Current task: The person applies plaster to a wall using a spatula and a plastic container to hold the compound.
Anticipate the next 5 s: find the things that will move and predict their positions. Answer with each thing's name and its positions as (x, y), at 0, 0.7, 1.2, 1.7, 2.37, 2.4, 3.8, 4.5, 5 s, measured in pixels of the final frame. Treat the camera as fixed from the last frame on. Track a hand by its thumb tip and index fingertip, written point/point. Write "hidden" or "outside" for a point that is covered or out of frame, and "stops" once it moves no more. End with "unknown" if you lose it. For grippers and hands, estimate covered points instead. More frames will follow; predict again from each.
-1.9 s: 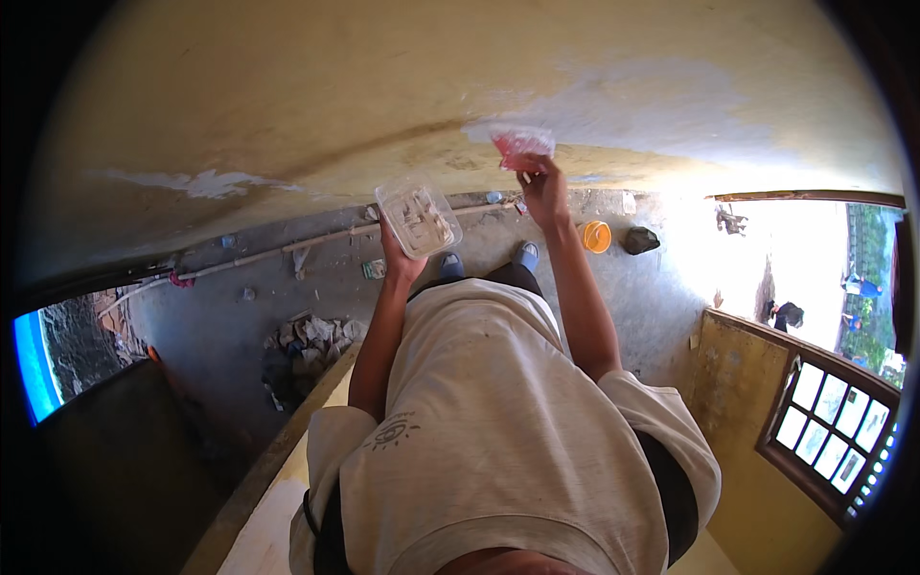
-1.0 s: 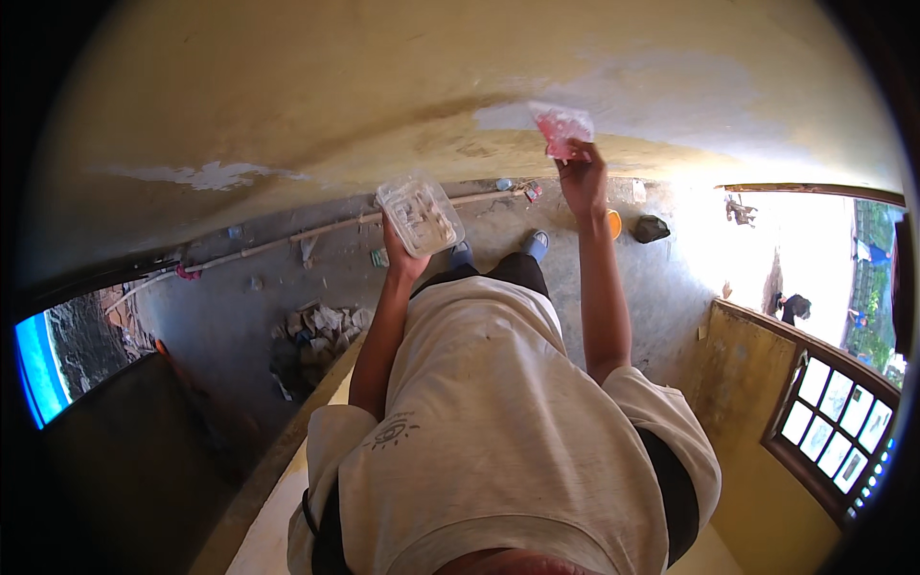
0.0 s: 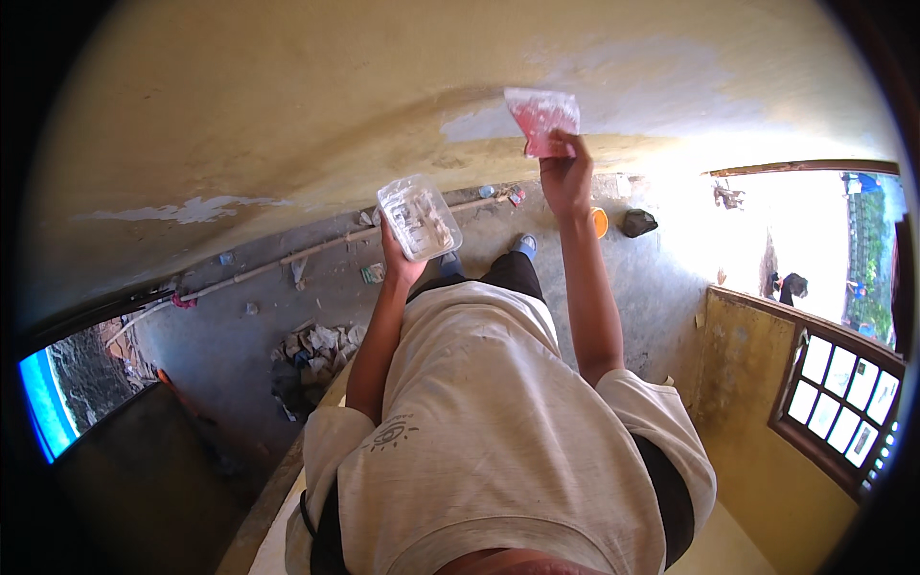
clear plastic plaster container: (420, 217) (409, 222) (419, 215) (417, 216) (440, 208) (438, 208) (457, 198) (480, 204) (497, 206)
red plastic spatula: (543, 122) (487, 120) (515, 168) (528, 128) (506, 159) (502, 158) (544, 135) (566, 158) (596, 113)
left hand: (384, 212)/(412, 196) (373, 219)/(399, 200) (382, 210)/(412, 196) (382, 209)/(409, 192) (401, 206)/(428, 188) (400, 206)/(427, 188) (423, 194)/(448, 180) (446, 199)/(471, 184) (464, 200)/(487, 186)
right hand: (570, 132)/(561, 131) (511, 113)/(507, 114) (526, 168)/(523, 170) (548, 123)/(546, 125) (514, 163)/(510, 161) (510, 162)/(507, 160) (558, 137)/(553, 133) (577, 162)/(573, 161) (615, 115)/(609, 111)

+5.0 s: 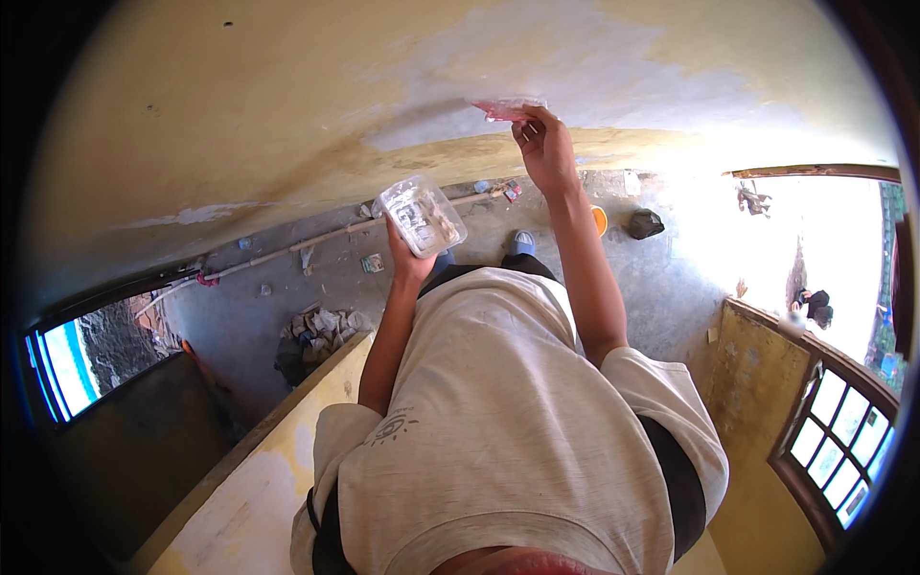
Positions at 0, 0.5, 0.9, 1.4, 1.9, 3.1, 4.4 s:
clear plastic plaster container: (423, 216) (441, 223) (459, 227) (465, 227) (435, 222) (318, 237) (357, 214)
red plastic spatula: (507, 111) (532, 163) (532, 124) (544, 146) (500, 108) (339, 163) (354, 217)
left hand: (387, 212)/(414, 196) (411, 221)/(433, 204) (427, 223)/(448, 205) (435, 221)/(456, 203) (404, 220)/(424, 202) (292, 244)/(309, 219) (329, 207)/(362, 190)
right hand: (531, 111)/(525, 106) (545, 165)/(539, 163) (550, 123)/(545, 123) (559, 154)/(552, 151) (524, 106)/(516, 108) (356, 158)/(345, 159) (362, 210)/(373, 207)

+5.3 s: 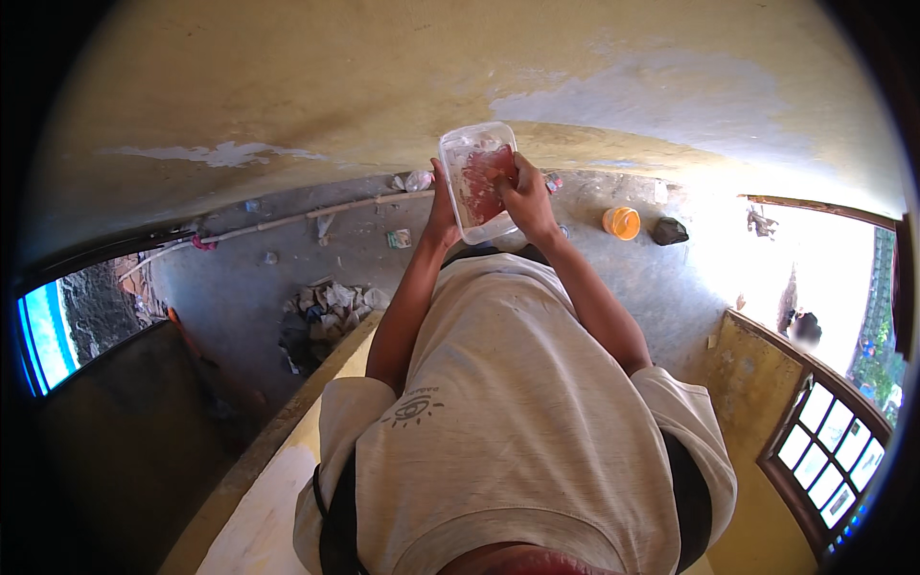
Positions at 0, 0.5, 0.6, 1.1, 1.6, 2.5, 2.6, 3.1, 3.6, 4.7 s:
clear plastic plaster container: (480, 180) (449, 172) (439, 173) (432, 178) (435, 181) (442, 171) (451, 173) (483, 175) (473, 180) (475, 185)
red plastic spatula: (489, 181) (512, 158) (520, 155) (538, 67) (521, 121) (493, 154) (488, 167) (486, 173) (484, 179) (482, 182)
left hand: (428, 157)/(491, 151) (410, 168)/(451, 146) (402, 172)/(428, 154) (396, 175)/(424, 157) (397, 178)/(426, 161) (406, 167)/(434, 152) (417, 158)/(451, 147) (430, 151)/(483, 145) (424, 154)/(490, 151) (422, 162)/(483, 156)
right hand: (500, 176)/(502, 170) (531, 166)/(523, 161) (542, 158)/(531, 153) (564, 63)/(551, 59) (538, 122)/(528, 123) (520, 154)/(514, 153) (504, 176)/(503, 167) (503, 175)/(511, 147) (495, 178)/(503, 153) (489, 179)/(491, 151)

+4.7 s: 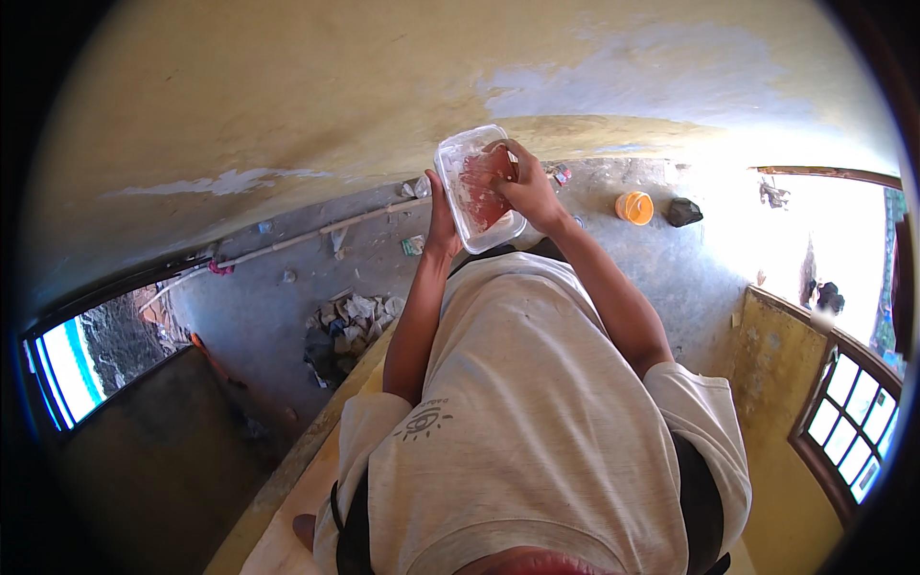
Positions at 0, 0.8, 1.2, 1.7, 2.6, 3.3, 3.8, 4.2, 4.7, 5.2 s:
clear plastic plaster container: (479, 188) (490, 191) (492, 189) (464, 185) (448, 180) (447, 183) (448, 187) (447, 186) (449, 195) (445, 197)
red plastic spatula: (486, 184) (500, 191) (505, 186) (548, 154) (558, 57) (530, 89) (541, 119) (510, 86) (544, 108) (512, 110)
left hand: (423, 171)/(484, 157) (433, 171)/(499, 161) (436, 172)/(500, 162) (427, 182)/(469, 163) (418, 179)/(454, 160) (415, 182)/(448, 161) (416, 187)/(447, 165) (413, 185)/(448, 163) (413, 194)/(450, 172) (410, 194)/(441, 172)
right hand: (492, 180)/(491, 152) (506, 186)/(507, 161) (511, 180)/(517, 156) (565, 157)/(555, 147) (594, 65)/(578, 62) (554, 91)/(529, 88) (558, 126)/(544, 125) (533, 92)/(511, 93) (567, 119)/(555, 118) (522, 114)/(514, 111)

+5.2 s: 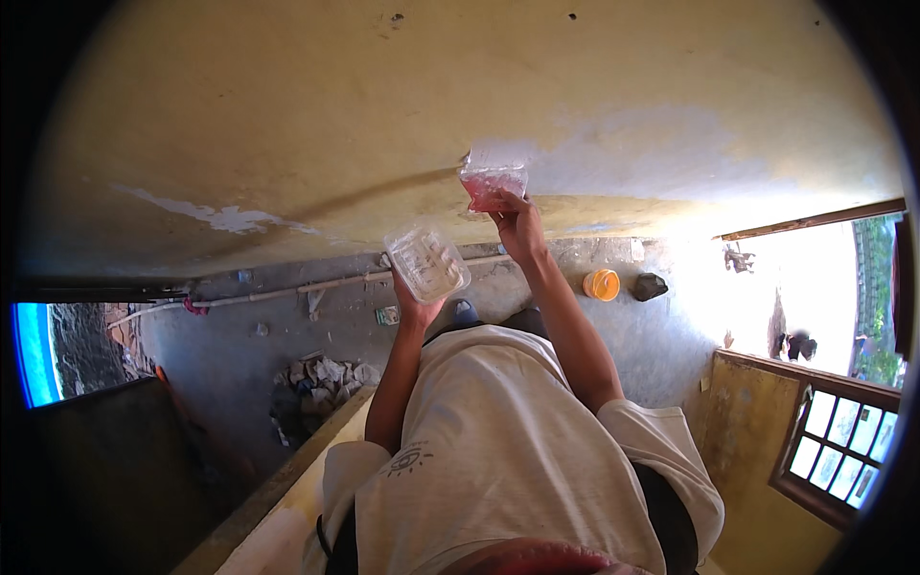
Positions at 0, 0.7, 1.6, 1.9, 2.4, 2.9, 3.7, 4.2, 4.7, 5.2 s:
clear plastic plaster container: (427, 264) (434, 261) (443, 254) (443, 253) (442, 256) (434, 253) (425, 265) (420, 269) (428, 263) (429, 264)
red plastic spatula: (494, 187) (570, 156) (559, 170) (535, 172) (559, 159) (525, 177) (490, 205) (527, 123) (490, 202) (535, 133)
left hand: (396, 258)/(426, 241) (401, 256)/(433, 241) (412, 248)/(444, 234) (413, 247)/(443, 234) (411, 251)/(443, 237) (403, 250)/(434, 235) (394, 261)/(423, 244) (390, 267)/(422, 249) (398, 260)/(428, 244) (396, 263)/(428, 246)
right hand: (503, 191)/(497, 188) (587, 177)/(579, 171) (583, 179)/(571, 174) (556, 175)/(544, 173) (583, 170)/(573, 163) (543, 178)/(537, 177) (503, 205)/(493, 204) (558, 138)/(545, 133) (498, 203)/(490, 202) (561, 153)/(550, 142)

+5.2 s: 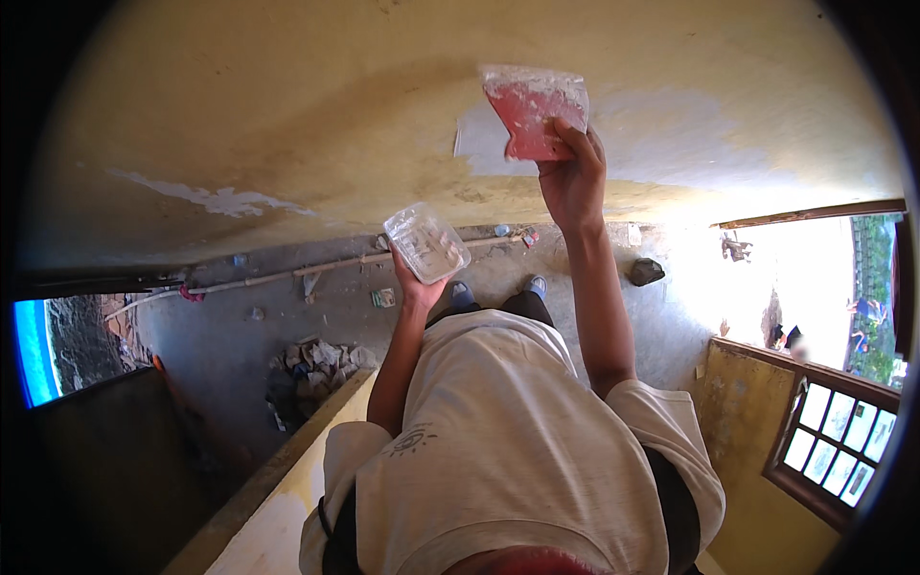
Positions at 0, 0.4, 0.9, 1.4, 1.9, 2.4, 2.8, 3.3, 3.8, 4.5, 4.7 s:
clear plastic plaster container: (427, 243) (426, 241) (428, 242) (437, 231) (440, 229) (439, 234) (438, 231) (453, 228) (479, 234) (487, 262) (480, 270)
red plastic spatula: (536, 111) (476, 174) (533, 94) (519, 176) (552, 115) (541, 181) (556, 146) (587, 153) (555, 173) (577, 190) (554, 227)
left hand: (393, 242)/(426, 225) (392, 239)/(424, 222) (393, 240)/(427, 223) (404, 229)/(437, 215) (406, 225)/(442, 211) (408, 230)/(440, 216) (407, 227)/(438, 213) (423, 224)/(453, 212) (449, 230)/(477, 216) (460, 270)/(479, 244) (454, 277)/(472, 252)
right hand: (562, 131)/(552, 121) (491, 177)/(473, 174) (561, 115)/(547, 109) (532, 179)/(525, 178) (578, 117)/(562, 112) (555, 183)/(546, 182) (575, 148)/(566, 146) (609, 164)/(603, 158) (567, 178)/(565, 173) (595, 194)/(584, 182) (572, 230)/(563, 221)

